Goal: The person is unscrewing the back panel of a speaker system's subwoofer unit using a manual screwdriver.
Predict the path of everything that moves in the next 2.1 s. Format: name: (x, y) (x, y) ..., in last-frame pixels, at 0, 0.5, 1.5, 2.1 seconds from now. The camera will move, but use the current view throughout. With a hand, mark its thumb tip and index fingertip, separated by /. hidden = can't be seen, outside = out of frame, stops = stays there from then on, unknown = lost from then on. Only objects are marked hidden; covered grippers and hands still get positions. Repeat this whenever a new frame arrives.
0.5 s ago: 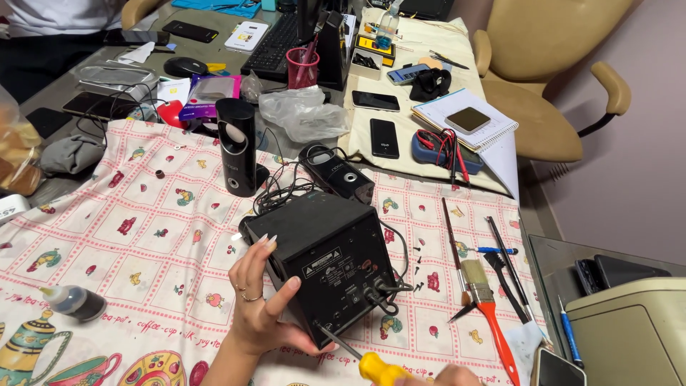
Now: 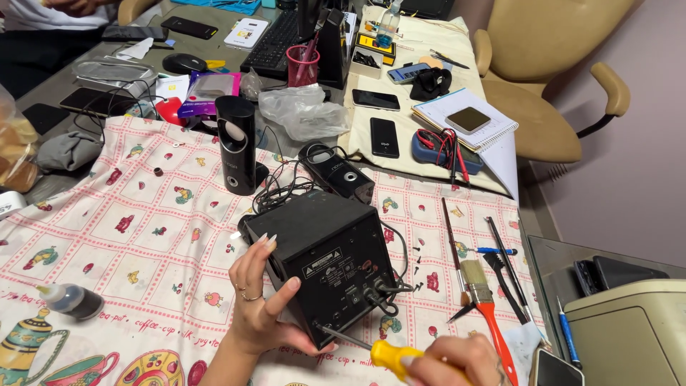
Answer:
yellow-handled screwdriver: (383, 353) (378, 358) (376, 366) (388, 345)
right hand: (407, 368)/(414, 361) (411, 380)/(413, 373) outside/(412, 378) (415, 359)/(424, 331)

